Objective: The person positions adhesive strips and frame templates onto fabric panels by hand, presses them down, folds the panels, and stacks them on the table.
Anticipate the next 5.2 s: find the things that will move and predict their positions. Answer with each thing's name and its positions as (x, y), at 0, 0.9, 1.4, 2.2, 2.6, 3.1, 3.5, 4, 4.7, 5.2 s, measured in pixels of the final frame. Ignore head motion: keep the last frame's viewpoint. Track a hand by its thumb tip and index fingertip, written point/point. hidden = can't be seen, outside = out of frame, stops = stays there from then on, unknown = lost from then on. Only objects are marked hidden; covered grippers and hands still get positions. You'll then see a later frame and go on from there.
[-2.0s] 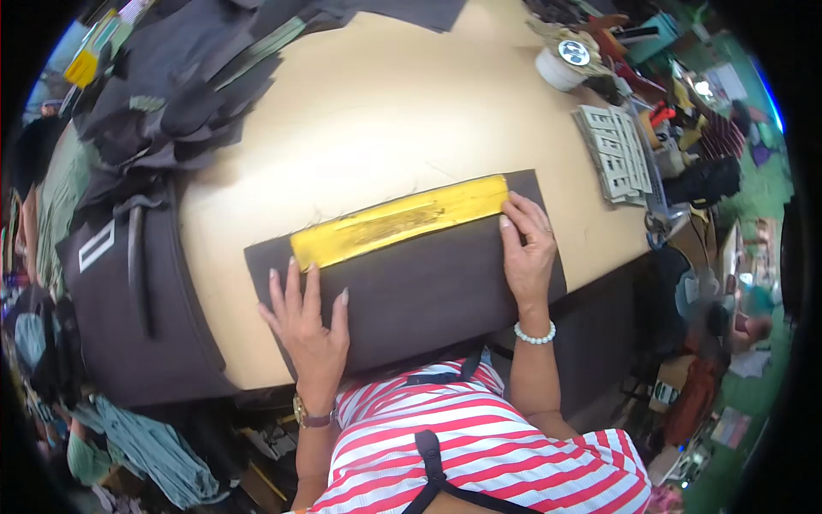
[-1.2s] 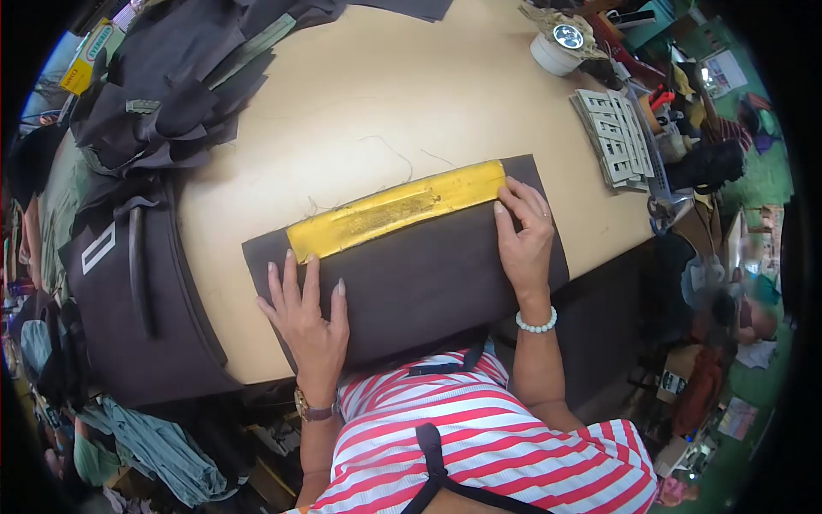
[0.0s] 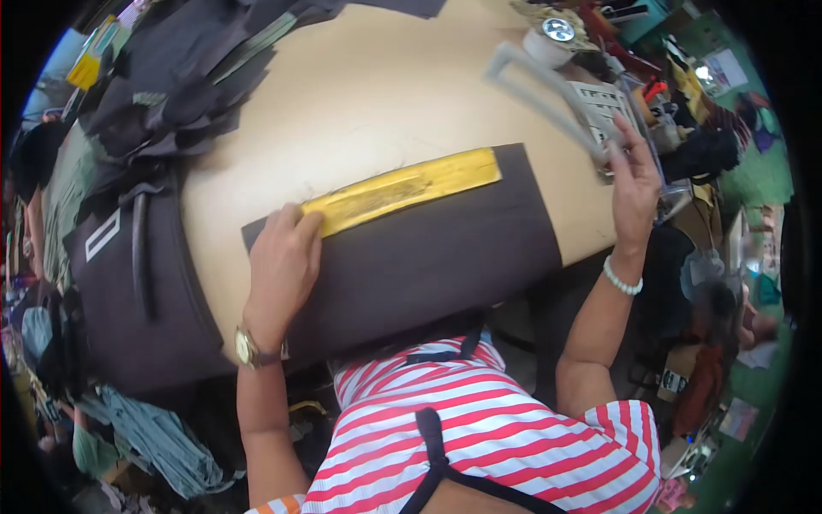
white rectangular frame: (550, 103) (400, 229) (402, 230) (402, 228) (402, 229) (399, 230) (406, 229) stops
left hand: (314, 230)/(315, 219) (333, 247)/(313, 216) (332, 246)/(314, 214) (336, 248)/(315, 216) (336, 248)/(314, 214) (328, 277)/(351, 253) (327, 276)/(353, 249) (320, 283)/(353, 260) (320, 285)/(350, 258) (398, 289)/(372, 236)
right hand: (609, 143)/(610, 116) (461, 202)/(474, 167) (466, 204)/(484, 174) (460, 211)/(483, 174) (461, 209)/(482, 175) (460, 216)/(465, 200) (387, 255)/(377, 215) (484, 218)/(486, 182) (462, 257)/(457, 225) (360, 286)/(376, 222)

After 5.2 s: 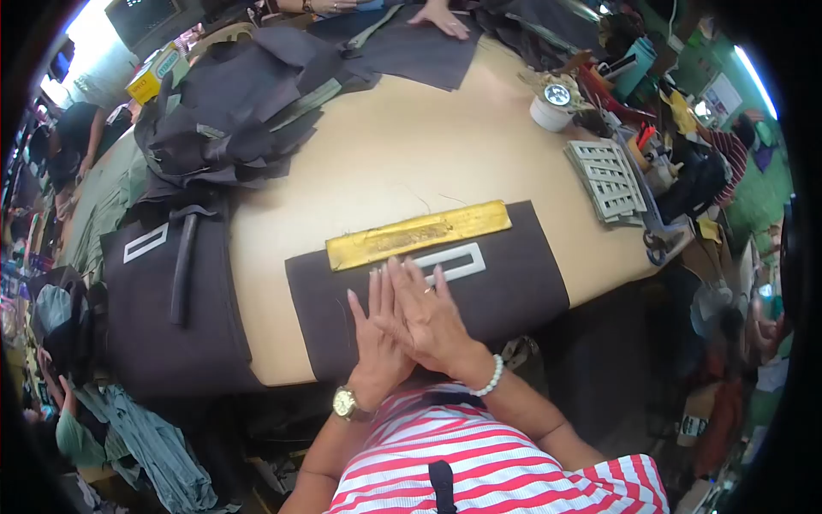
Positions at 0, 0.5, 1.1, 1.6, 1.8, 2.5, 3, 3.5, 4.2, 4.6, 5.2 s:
yellow guide strip: (419, 233) (419, 233) (544, 208) (574, 205) stops
dark fabric panel: (430, 298) (430, 298) (430, 298) (378, 329) (241, 381) (176, 324) (170, 307) (159, 312) (171, 305) stops
white rectangular frame: (434, 267) (434, 267) (434, 267) (370, 304) (200, 363) (143, 247) (144, 239) stops
dark-handled hammer: (184, 254) (184, 254) (184, 254) (184, 254) (184, 254) (184, 254) (184, 254) (184, 254) (231, 236) (264, 224) (197, 239)
left hand: (421, 323)/(401, 275) (354, 338)/(324, 306) (355, 337)/(321, 301) (258, 359)/(250, 353) (132, 418)/(121, 417) (101, 280)/(101, 267) (120, 242)/(103, 244) (139, 233)/(124, 231) (152, 227)/(129, 230) stops
right hand: (389, 312)/(405, 261) (506, 265)/(528, 235) (530, 209)/(537, 194) (495, 267)/(503, 268) (298, 287)/(307, 275) (205, 234)/(194, 207) (204, 230)/(198, 200) (170, 268)/(144, 247) (196, 224)/(192, 186) (240, 207)/(254, 161) (177, 216)/(197, 181)

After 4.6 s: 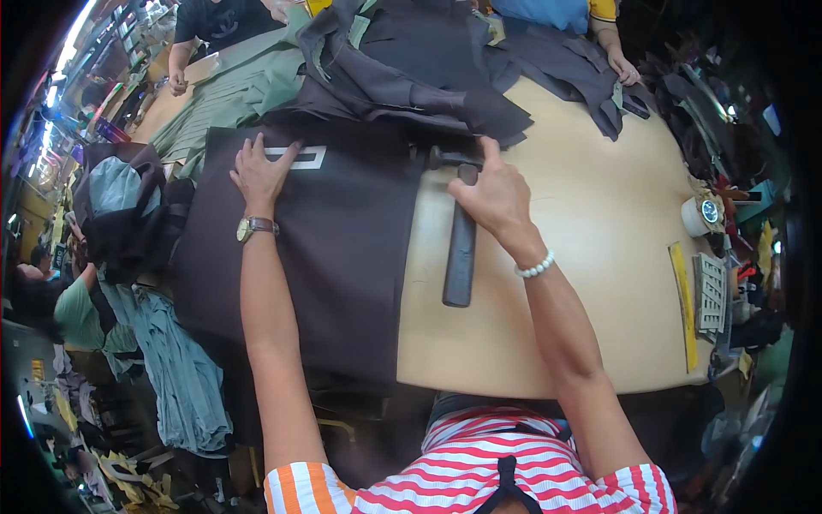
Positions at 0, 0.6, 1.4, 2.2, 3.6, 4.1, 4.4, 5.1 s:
yellow guide strip: (685, 306) (685, 306) (685, 306) (685, 306) (685, 306) (685, 306) (684, 307) (677, 282)
dark-handled hammer: (465, 212) (368, 189) hidden (394, 189) stops
dark fabric panel: hidden hidden (638, 449) (660, 431) (581, 298) (569, 333) (564, 343) (564, 343)
left hand: (299, 147)/(257, 134) (298, 149)/(261, 136) (341, 177)/(339, 137) (533, 318)/(509, 275) (572, 391)/(583, 345) (561, 393)/(574, 346) (583, 387)/(591, 338) (584, 399)/(592, 353)
right hand: (456, 184)/(483, 142) (359, 152)/(393, 124) (644, 397)/(659, 396) (704, 422)/(700, 408) (629, 309)/(647, 286) (615, 357)/(639, 328) (688, 294)/(699, 280) (704, 275)/(716, 254)

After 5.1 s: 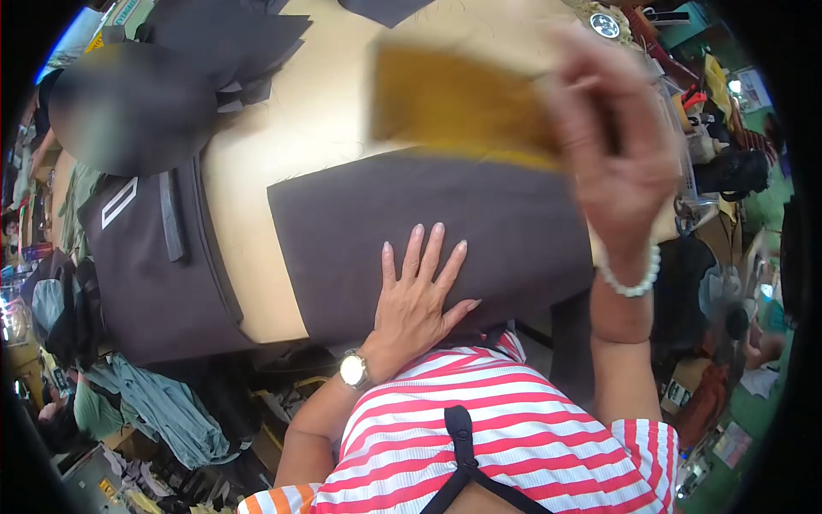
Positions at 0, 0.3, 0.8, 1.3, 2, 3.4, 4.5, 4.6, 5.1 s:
yellow guide strip: (527, 118) (445, 196) (428, 178) (423, 173) (421, 170) (425, 166) (432, 164) stops
white rectangular frame: hidden hidden hidden hidden hidden hidden (675, 128) (678, 125) (661, 82)
left hand: (473, 305)/(461, 246) (455, 302)/(435, 243) (355, 241)/(329, 207) (347, 236)/(329, 205) (346, 237)/(326, 204) (347, 228)/(335, 201) (354, 215)/(349, 188) stops
right hand: (545, 87)/(542, 35) (481, 188)/(497, 149) (537, 180)/(546, 157) (526, 184)/(528, 163) (522, 185)/(526, 161) (527, 165)/(532, 160) (679, 170)/(686, 158) (683, 167)/(690, 154) (658, 97)/(662, 95)

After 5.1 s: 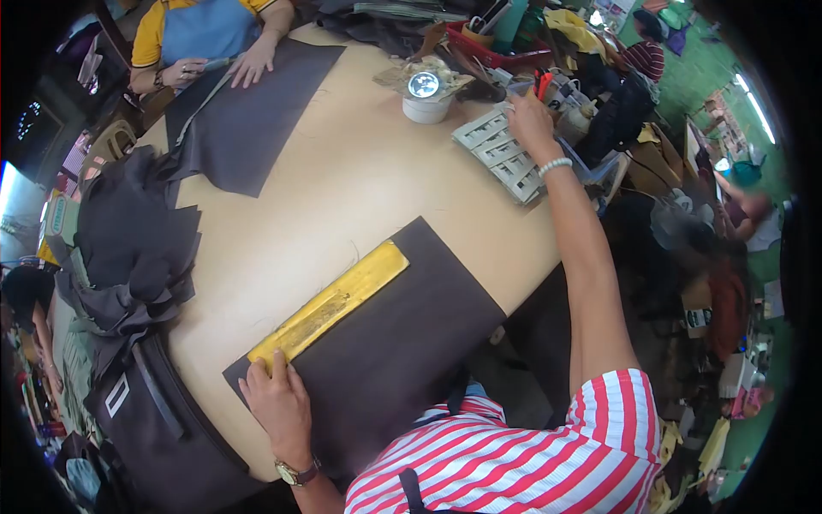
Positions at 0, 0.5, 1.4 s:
white rectangular frame: (503, 93) (476, 69) (493, 73)
right hand: (507, 110)/(511, 104) (503, 101)/(500, 94) (505, 74)/(508, 70)

